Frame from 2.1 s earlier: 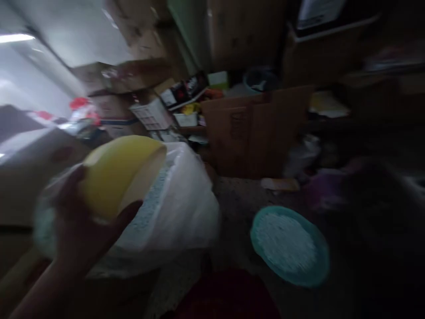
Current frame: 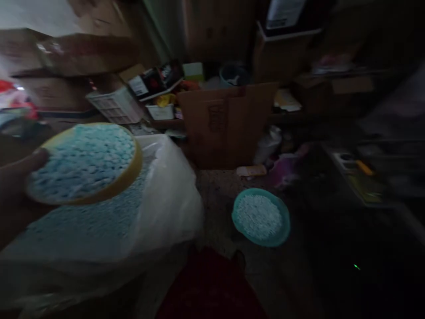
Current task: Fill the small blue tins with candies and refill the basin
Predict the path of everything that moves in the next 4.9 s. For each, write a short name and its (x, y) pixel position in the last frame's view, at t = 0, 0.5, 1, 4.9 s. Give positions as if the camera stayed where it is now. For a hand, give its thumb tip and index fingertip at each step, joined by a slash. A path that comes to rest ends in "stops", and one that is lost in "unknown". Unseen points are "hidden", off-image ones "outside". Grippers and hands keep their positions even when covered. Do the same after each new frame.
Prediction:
yellow plastic bowl: hidden (254, 210) (259, 200) (235, 212)

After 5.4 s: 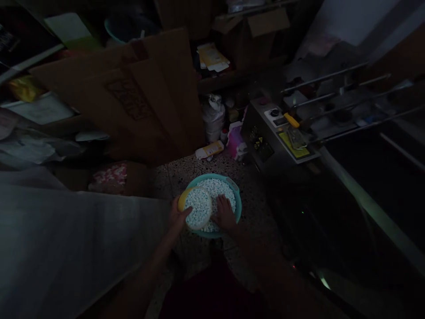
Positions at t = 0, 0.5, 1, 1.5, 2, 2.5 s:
yellow plastic bowl: (195, 208) (197, 196) (197, 195) stops
left hand: (189, 205)/(179, 195) (199, 203)/(189, 188) stops

